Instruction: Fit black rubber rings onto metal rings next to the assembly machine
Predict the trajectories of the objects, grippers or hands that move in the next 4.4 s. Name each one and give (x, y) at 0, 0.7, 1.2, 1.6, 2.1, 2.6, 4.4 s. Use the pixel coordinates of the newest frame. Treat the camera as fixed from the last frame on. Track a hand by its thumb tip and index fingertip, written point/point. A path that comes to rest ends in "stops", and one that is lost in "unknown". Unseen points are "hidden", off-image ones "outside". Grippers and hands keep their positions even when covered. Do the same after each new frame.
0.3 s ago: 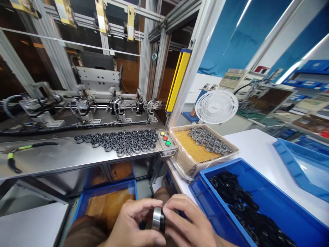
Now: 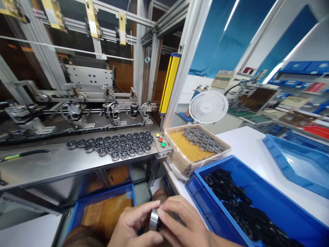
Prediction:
silver metal ring: (154, 220) (144, 215) (141, 209) (150, 226) (146, 224) (148, 225) (150, 232)
black rubber ring: hidden (209, 180) (192, 174) (155, 229) (151, 225) (153, 227) (156, 237)
left hand: (159, 240)/(161, 204) (146, 225)/(153, 201) (147, 232)/(148, 194) outside/(158, 215) outside/(154, 212) outside/(157, 213) unknown
right hand: (164, 228)/(156, 214) (209, 180)/(207, 178) (199, 176)/(196, 171) (166, 223)/(156, 219) (162, 230)/(153, 216) (161, 234)/(154, 219) outside/(150, 210)

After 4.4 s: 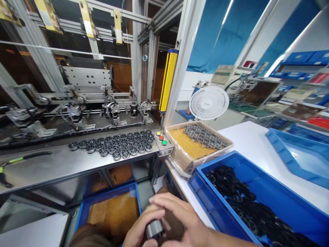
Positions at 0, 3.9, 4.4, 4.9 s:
silver metal ring: (154, 229) (81, 151) stops
silver metal ring: hidden hidden (164, 183) (144, 208)

